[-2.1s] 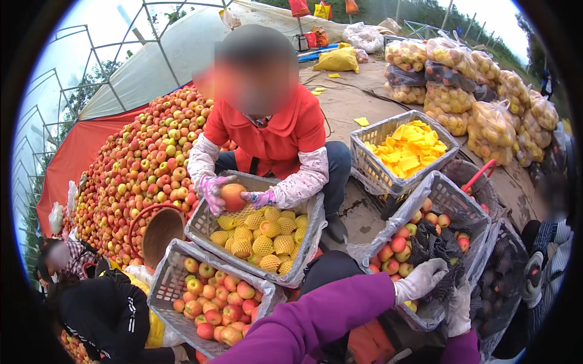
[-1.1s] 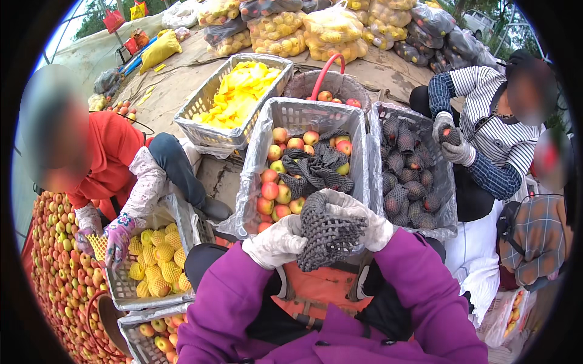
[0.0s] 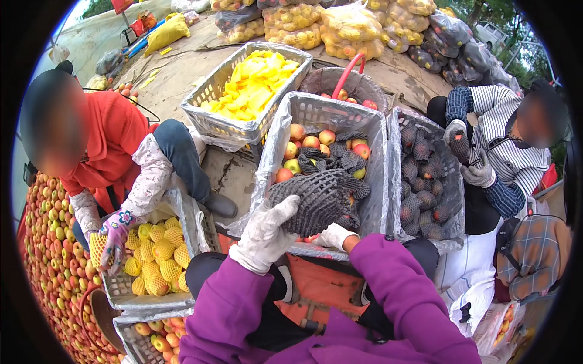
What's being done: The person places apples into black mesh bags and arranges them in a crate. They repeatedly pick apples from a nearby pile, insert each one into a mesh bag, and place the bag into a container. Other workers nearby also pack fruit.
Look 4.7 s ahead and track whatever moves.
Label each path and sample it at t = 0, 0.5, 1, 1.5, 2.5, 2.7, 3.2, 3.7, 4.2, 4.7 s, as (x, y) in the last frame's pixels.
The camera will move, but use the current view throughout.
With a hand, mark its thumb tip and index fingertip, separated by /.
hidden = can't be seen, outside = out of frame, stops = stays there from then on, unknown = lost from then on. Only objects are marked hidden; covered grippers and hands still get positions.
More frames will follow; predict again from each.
black foam mesh sleeve: (312, 200) (315, 195) (349, 206) (352, 214) (331, 210) (332, 209) (341, 218) (340, 213) (353, 203) (354, 209)
red apple: hidden (335, 200) (331, 215) (329, 226) (329, 211) (330, 210) (339, 219) (340, 215) (353, 205) (353, 212)
left hand: (295, 204)/(304, 179) (312, 194)/(317, 177) (334, 221)/(340, 192) (337, 237)/(339, 195) (323, 210)/(318, 180) (323, 209)/(322, 181) (329, 217)/(336, 189) (332, 199)/(328, 191) (354, 210)/(344, 182) (342, 201)/(343, 193)
right hand: (315, 244)/(315, 230) (341, 212)/(336, 182) (359, 203)/(348, 187) (357, 213)/(345, 197) (352, 222)/(370, 211) (355, 218)/(367, 197) (346, 215)/(348, 186) (350, 201)/(350, 187) (373, 188)/(364, 178) (369, 199)/(360, 187)

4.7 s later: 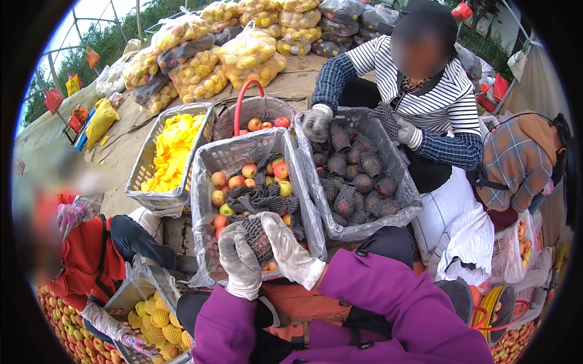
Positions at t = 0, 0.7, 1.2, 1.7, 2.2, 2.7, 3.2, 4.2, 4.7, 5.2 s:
black foam mesh sleeve: (256, 238) (375, 205) hidden hidden hidden hidden hidden hidden hidden hidden
red apple: (257, 241) (375, 205) hidden hidden hidden hidden hidden hidden hidden hidden
black foam mesh sleeve: hidden hidden (281, 241) (261, 233) (271, 244) (274, 246) (255, 259) (229, 233) (226, 228) (232, 229)
red and yellow apple: hidden hidden hidden hidden hidden hidden hidden hidden (245, 212) (239, 237)
left hand: (239, 237)/(240, 229) (228, 211)/(229, 208) (203, 223)/(206, 220) (256, 239)/(244, 220) (257, 236)/(257, 226) (246, 244)/(263, 234) (229, 271)/(245, 253) (230, 252)/(221, 234) (217, 233)/(223, 217) (238, 238)/(239, 222)
right hand: (265, 225)/(257, 217) (380, 191)/(387, 186) (285, 242)/(287, 240) (277, 241)/(265, 227) (277, 221)/(267, 222) (273, 228)/(261, 229) (262, 249)/(244, 249) (287, 264)/(282, 257) (249, 216)/(243, 196) (250, 235)/(244, 216)

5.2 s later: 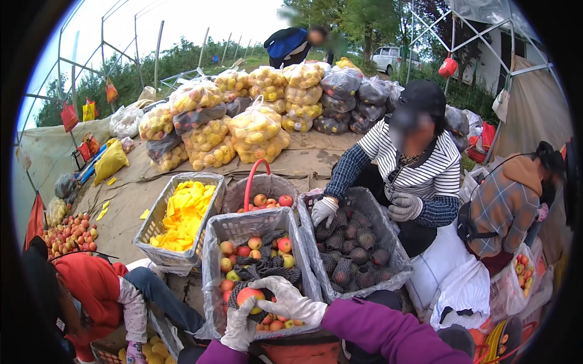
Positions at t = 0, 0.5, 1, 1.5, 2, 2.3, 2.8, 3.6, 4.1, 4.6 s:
black foam mesh sleeve: (244, 293) (268, 309) (252, 300) (249, 301) (253, 302) (262, 298) (260, 301) (268, 300) (270, 302) (296, 284)
red and yellow apple: (251, 299) (257, 319) (252, 308) (249, 303) (251, 303) (261, 299) (260, 302) (268, 301) (270, 302) (296, 284)
left hand: (250, 301)/(250, 288) (245, 322)/(268, 295) (261, 313)/(252, 290) (237, 300)/(244, 285) (238, 302)/(250, 287) (235, 295)/(260, 286) (250, 298)/(249, 292) (263, 295)/(261, 294) (252, 295)/(256, 291) (263, 292)/(265, 286)
right hand: (259, 299)/(255, 283) (274, 305)/(250, 303) (271, 299)/(266, 288) (266, 298)/(267, 277) (271, 290)/(273, 269) (266, 293)/(260, 282) (262, 297)/(259, 286) (273, 287)/(261, 284) (277, 286)/(258, 293) (308, 273)/(297, 274)

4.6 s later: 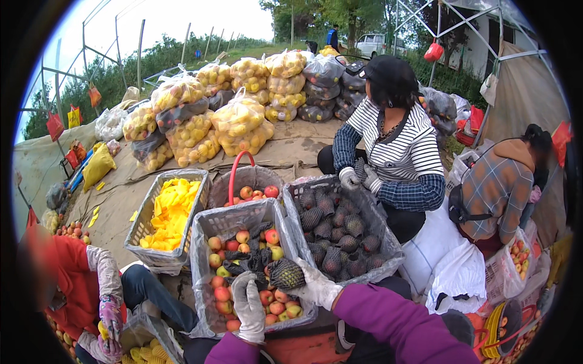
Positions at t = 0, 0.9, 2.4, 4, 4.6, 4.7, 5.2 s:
black foam mesh sleeve: hidden hidden (269, 299) (210, 292) (207, 284) (212, 284) (235, 282)
pale red and yellow apple: hidden hidden hidden hidden (282, 300) (271, 288) (241, 289)
left hand: (252, 284)/(254, 278) (205, 286)/(209, 280) (254, 293)/(252, 291) (199, 298)/(206, 283) (213, 299)/(196, 279) (218, 295)/(201, 276) (233, 289)/(240, 273)
right hand: (298, 262)/(288, 264) (281, 288)/(282, 286) (264, 298)/(256, 289) (257, 290)/(258, 288) (280, 305)/(286, 300) (269, 296)/(275, 280) (247, 289)/(246, 265)

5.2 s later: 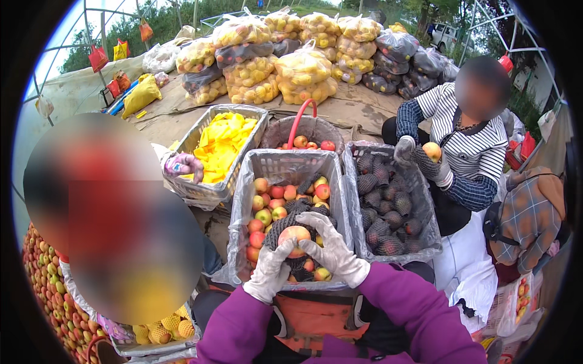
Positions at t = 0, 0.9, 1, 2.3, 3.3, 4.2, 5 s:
black foam mesh sleeve: (290, 232) (293, 242) (292, 242) (302, 252) (393, 221) hidden hidden
pale red and yellow apple: (294, 241) (290, 243) (290, 244) (302, 253) (393, 221) hidden hidden
black foam mesh sleeve: hidden hidden hidden hidden hidden (297, 257) (317, 255)
left hand: (289, 239)/(295, 223) (297, 253)/(290, 231) (295, 252)/(288, 230) (310, 250)/(301, 242) (299, 242)/(295, 229) (278, 232)/(276, 225) (305, 247)/(303, 240)
right hand: (300, 242)/(305, 216) (312, 253)/(314, 241) (308, 259)/(308, 245) (306, 246)/(301, 228) (403, 206)/(407, 209) (306, 251)/(305, 242) (316, 240)/(314, 231)

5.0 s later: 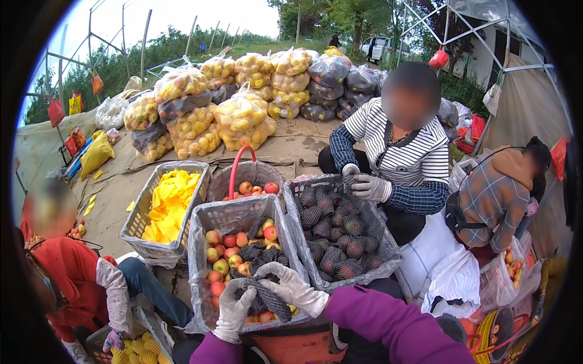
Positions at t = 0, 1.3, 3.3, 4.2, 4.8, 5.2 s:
black foam mesh sleeve: (266, 295) (240, 294) (256, 280) (239, 287) (252, 285) (244, 290)
left hand: (253, 290)/(250, 284) (232, 302)/(232, 281) (237, 296)/(245, 274) (235, 288)/(227, 272) (248, 297)/(237, 270) (243, 290)/(233, 285)
right hand: (262, 282)/(258, 274) (256, 304)/(243, 297) (258, 307)/(241, 283) (251, 321)/(243, 306) (257, 268)/(254, 263) (245, 285)/(241, 274)

